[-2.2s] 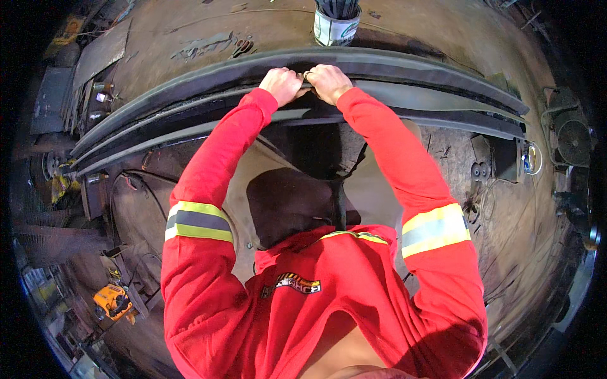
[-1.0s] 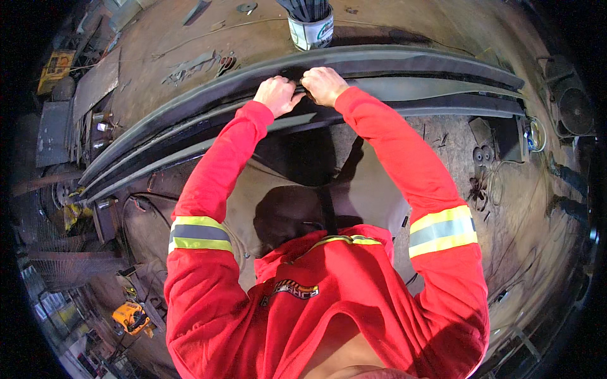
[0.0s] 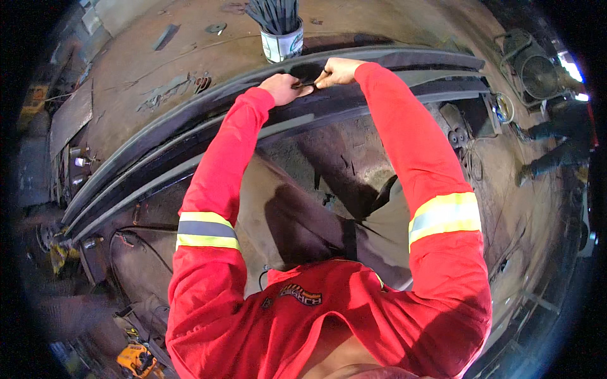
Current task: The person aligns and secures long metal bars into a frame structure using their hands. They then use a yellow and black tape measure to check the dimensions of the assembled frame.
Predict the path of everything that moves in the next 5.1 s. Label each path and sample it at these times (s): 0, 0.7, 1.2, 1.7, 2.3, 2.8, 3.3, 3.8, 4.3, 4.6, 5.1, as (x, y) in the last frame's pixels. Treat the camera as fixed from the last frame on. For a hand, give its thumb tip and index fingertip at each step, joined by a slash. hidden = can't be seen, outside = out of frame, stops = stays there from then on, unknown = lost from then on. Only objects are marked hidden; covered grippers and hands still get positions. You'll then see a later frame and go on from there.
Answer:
long dark grey strip: (296, 91) (299, 93) (283, 96) (292, 94) (316, 84) (313, 86) (339, 82) (336, 86) (334, 84) (347, 78) (355, 79)
left hand: (311, 94)/(297, 90) (302, 97)/(290, 91) (279, 102)/(264, 97) (288, 103)/(275, 95) (323, 90)/(309, 84) (300, 95)/(288, 88) (356, 85)/(341, 83) (347, 93)/(340, 83) (331, 90)/(321, 83) (368, 77)/(349, 77) (373, 83)/(358, 77)
right hand: (320, 90)/(320, 83) (307, 86)/(306, 84) (304, 83)/(303, 81) (329, 87)/(333, 81) (336, 80)/(333, 75) (335, 79)/(337, 76) (363, 88)/(360, 77) (353, 83)/(351, 83) (357, 82)/(355, 75) (386, 78)/(381, 73) (380, 78)/(377, 70)

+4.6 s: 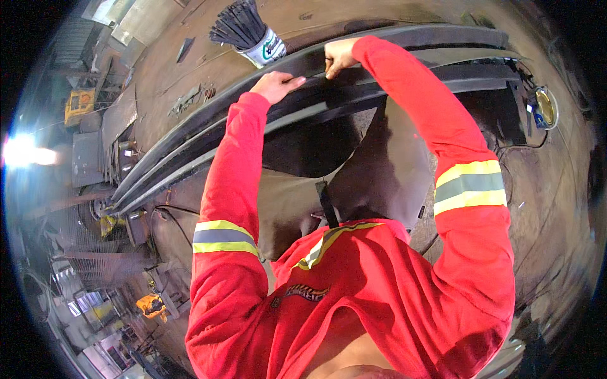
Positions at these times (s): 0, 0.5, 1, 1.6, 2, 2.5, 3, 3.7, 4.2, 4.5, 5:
long dark grey strip: (280, 91) (292, 88) (291, 83) (257, 96) (282, 86) (309, 82) (310, 81) (290, 88) (292, 95) (312, 82) (343, 78)
left hand: (303, 84)/(290, 86) (317, 87)/(300, 84) (304, 87)/(288, 80) (198, 136)/(186, 133) (263, 84)/(257, 82) (350, 73)/(332, 71) (342, 78)/(332, 69) (285, 96)/(267, 93) (287, 108)/(272, 96) (371, 64)/(359, 67) (380, 77)/(362, 69)
right hand: (330, 78)/(331, 71) (329, 78)/(324, 69) (322, 68)/(320, 66) (352, 71)/(350, 53) (363, 57)/(372, 56) (365, 62)/(363, 59) (356, 72)/(354, 62) (353, 74)/(356, 63) (358, 78)/(363, 67) (403, 53)/(410, 52) (396, 66)/(391, 64)

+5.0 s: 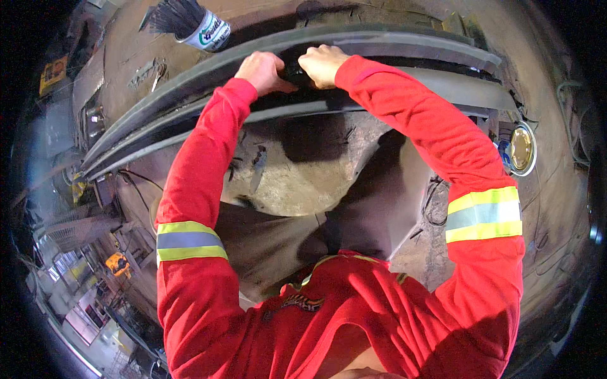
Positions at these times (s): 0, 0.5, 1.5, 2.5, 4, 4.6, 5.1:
long dark grey strip: (247, 89) (230, 87) (247, 80) (259, 80) (338, 51) (307, 75) (327, 65)
left hand: (291, 86)/(273, 75) (288, 74)/(262, 72) (326, 67)/(309, 65) (354, 71)/(330, 58) (380, 55)/(369, 40) (362, 78)/(344, 67) (416, 78)/(398, 60)
right hand: (316, 72)/(312, 68) (320, 68)/(319, 64) (370, 66)/(373, 59) (360, 66)/(362, 60) (393, 51)/(397, 44) (415, 72)/(427, 72) (427, 77)/(424, 59)

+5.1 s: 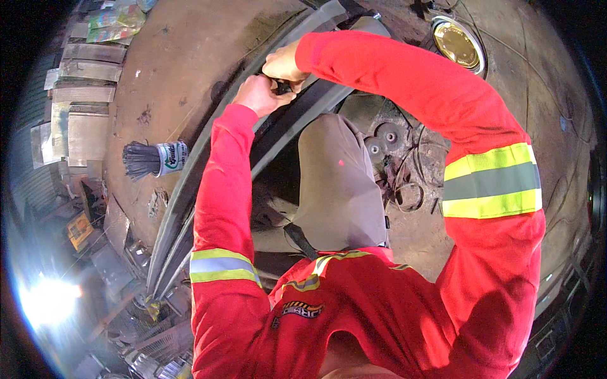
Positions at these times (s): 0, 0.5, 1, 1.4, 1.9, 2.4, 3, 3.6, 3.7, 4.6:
long dark grey strip: (223, 156) (227, 158) (230, 156) (244, 143) (235, 150) (233, 155) (224, 170) (233, 156) (238, 151) (233, 142)
left hand: (293, 98)/(272, 97) (281, 102)/(267, 99) (324, 63)/(303, 62) (324, 67)/(307, 63) (273, 110)/(260, 108) (271, 114)/(260, 114) (255, 132)/(248, 127) (286, 111)/(267, 98) (311, 93)/(289, 73) (357, 37)/(340, 33)
right hand: (299, 89)/(285, 78) (293, 81)/(291, 75) (320, 56)/(317, 46) (320, 56)/(318, 54) (331, 48)/(329, 46) (345, 43)/(341, 39) (359, 30)/(356, 26) (350, 37)/(352, 35) (349, 36)/(354, 35) (363, 37)/(355, 22)

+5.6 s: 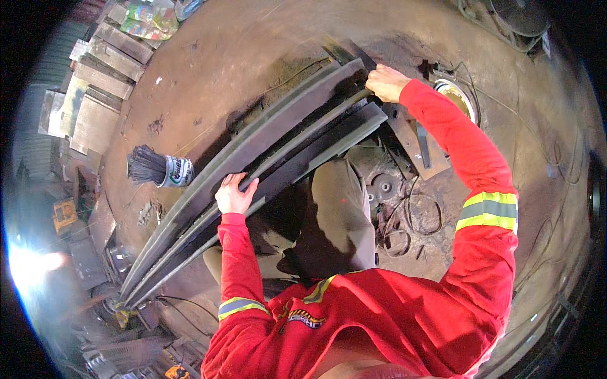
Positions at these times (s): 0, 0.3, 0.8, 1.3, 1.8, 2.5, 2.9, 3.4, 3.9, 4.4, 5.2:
long dark grey strip: (220, 202) (217, 208) (208, 199) (184, 233) (175, 239) (166, 252) (163, 253) (161, 255) (159, 259) stops
left hand: (254, 179)/(244, 175) (257, 179)/(246, 174) (276, 151)/(275, 151) (203, 223)/(196, 221) (166, 247)/(152, 248) (151, 261)/(158, 270) (148, 261)/(156, 268) (149, 268)/(155, 275) (147, 275)/(153, 283) (141, 278)/(148, 285) (138, 278)/(146, 289)
right hand: (376, 92)/(378, 91) (376, 90)/(376, 89) (358, 101)/(350, 92) (267, 163)/(261, 155) (211, 206)/(207, 201) (181, 238)/(176, 235) (179, 244)/(171, 239) (171, 254)/(160, 252) (171, 258)/(159, 254) stops

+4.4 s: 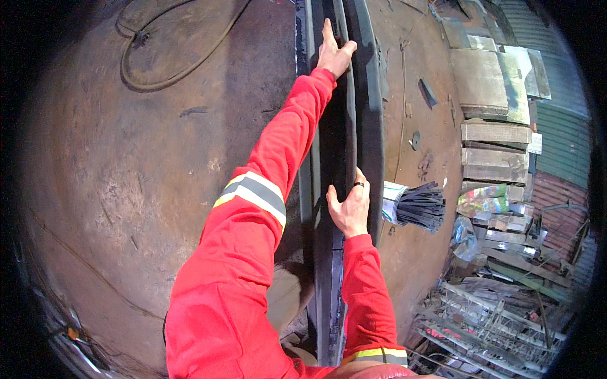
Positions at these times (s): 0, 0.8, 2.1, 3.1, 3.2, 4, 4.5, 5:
long dark grey strip: (351, 142) (349, 142) (349, 172) (349, 202) (343, 211) (347, 210) (346, 135) outside
left hand: (355, 44)/(325, 22) (361, 34)/(323, 10) (324, 298)/(330, 273) (265, 369)/(277, 356) outside/(260, 366) outside (102, 323)/(79, 285) (67, 302)/(69, 291)
right hand: (333, 187)/(357, 168) (331, 188)/(357, 168) (344, 259)/(354, 245) (342, 256)/(347, 248) (339, 260)/(346, 253) (342, 266)/(349, 266) (335, 298)/(348, 296) (98, 28)/(116, 39)

